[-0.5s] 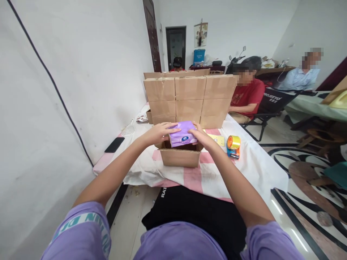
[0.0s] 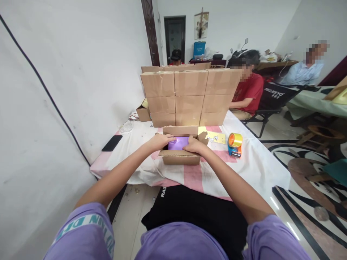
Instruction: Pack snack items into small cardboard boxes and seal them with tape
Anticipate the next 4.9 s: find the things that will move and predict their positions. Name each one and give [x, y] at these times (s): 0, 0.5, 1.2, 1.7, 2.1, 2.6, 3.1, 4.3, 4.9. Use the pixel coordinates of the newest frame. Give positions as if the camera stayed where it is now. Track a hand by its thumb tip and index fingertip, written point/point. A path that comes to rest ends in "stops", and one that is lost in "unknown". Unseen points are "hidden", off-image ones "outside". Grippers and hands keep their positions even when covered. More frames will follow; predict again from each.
orange and blue tape dispenser with yellow tape: [235, 144] [235, 144] [235, 144] [235, 144] [234, 143] [226, 146] [223, 151] [224, 150] [226, 148]
small cardboard box with taped flaps: [182, 149] [182, 149] [183, 147] [184, 148] [187, 144] stops
left hand: [167, 141]/[175, 141] [151, 140]/[152, 133] [165, 145]/[162, 135] [171, 145]/[178, 137] [182, 152]/[183, 141] [182, 148]/[184, 137] [201, 146]/[201, 143] [224, 161]/[224, 167] [228, 166]/[225, 164]
right hand: [182, 148]/[187, 137] [202, 135]/[203, 129] [205, 136]/[201, 132] [205, 136]/[202, 132] [237, 141]/[247, 137] [228, 141]/[228, 141] [232, 141]/[226, 140] [242, 141]/[232, 146] [245, 139]/[237, 144]

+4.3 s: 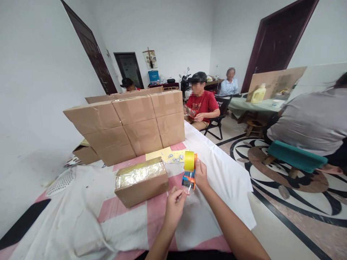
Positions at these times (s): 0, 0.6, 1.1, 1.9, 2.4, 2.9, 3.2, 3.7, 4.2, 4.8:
orange and blue tape dispenser with yellow tape: [189, 169] [191, 166] [193, 165] [195, 168] [195, 166] [199, 163] stops
left hand: [187, 190]/[190, 195] [192, 195]/[191, 191] [196, 208]/[193, 208] [193, 169]/[188, 149] [193, 177]/[194, 178] [196, 175]/[197, 178] [199, 179]/[196, 178] [200, 188]/[195, 189] [197, 185]/[195, 188] [197, 195]/[197, 202]
right hand: [197, 159]/[191, 167] [198, 156]/[194, 164] [203, 155]/[195, 162] [200, 157]/[190, 161] [197, 159]/[191, 162] [199, 159]/[195, 162] [201, 158]/[200, 163] [201, 155]/[198, 158] [200, 157]/[198, 160] [210, 151]/[203, 158]

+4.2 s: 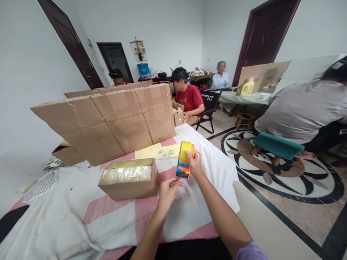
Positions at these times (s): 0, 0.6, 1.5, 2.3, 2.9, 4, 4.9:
orange and blue tape dispenser with yellow tape: [185, 159] [187, 159] [182, 160] [186, 158] [185, 160] [176, 172] [181, 168]
left hand: [183, 178]/[183, 182] [184, 188]/[184, 195] [171, 185]/[169, 176] [182, 187]/[179, 182] [183, 194]/[184, 200] [177, 195]/[178, 202] [108, 186]/[113, 187]
right hand: [186, 151]/[184, 154] [196, 144]/[190, 152] [196, 145]/[182, 156] [194, 147]/[186, 151] [192, 147]/[186, 152] [181, 147]/[179, 161] [178, 153]/[182, 158]

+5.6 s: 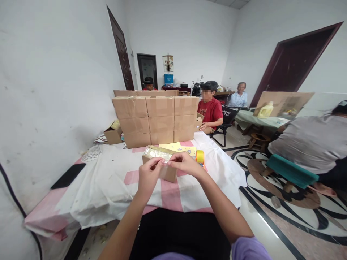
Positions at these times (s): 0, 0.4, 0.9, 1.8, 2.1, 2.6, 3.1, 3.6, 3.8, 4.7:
small cardboard box with taped flaps: [162, 162] [162, 162] [162, 162] [162, 162] [162, 162] [162, 162] [162, 162] [162, 163] [162, 163] [174, 152]
left hand: [163, 161]/[164, 162] [162, 158]/[162, 158] [157, 156]/[152, 150] [161, 164]/[159, 160] [160, 161]/[159, 157] [159, 156]/[155, 150] [157, 158]/[154, 150] [157, 159]/[156, 154] [157, 161]/[159, 159] [159, 174]/[159, 169]
right hand: [167, 164]/[170, 166] [164, 165]/[168, 170] [164, 163]/[167, 168] [166, 155]/[166, 158] [167, 147]/[168, 149] [168, 149]/[168, 149] [167, 152]/[168, 152] [167, 154]/[170, 151] [166, 153]/[171, 153] [173, 169]/[192, 154]

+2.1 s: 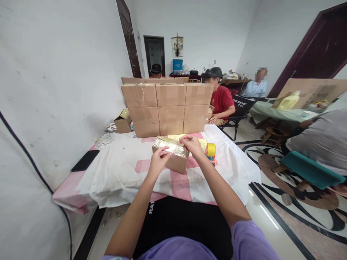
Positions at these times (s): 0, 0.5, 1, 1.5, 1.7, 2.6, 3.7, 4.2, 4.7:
small cardboard box with taped flaps: [171, 153] [173, 153] [172, 153] [172, 154] [172, 154] [185, 144] [213, 126] stops
small cardboard box with taped flaps: [123, 121] [123, 121] [123, 121] [123, 121] [123, 121] [123, 121] [123, 121] [117, 126] [110, 131]
left hand: [172, 153]/[170, 148] [170, 147]/[165, 141] [168, 150]/[164, 141] [167, 150]/[167, 145] [168, 152]/[169, 151] [169, 165]/[169, 159] [154, 156]/[155, 154] unknown
right hand: [179, 139]/[180, 140] [178, 140]/[179, 141] [178, 144]/[178, 143] [177, 145]/[181, 142] [176, 144]/[181, 144] [184, 162]/[205, 147] [220, 148]/[231, 141] unknown

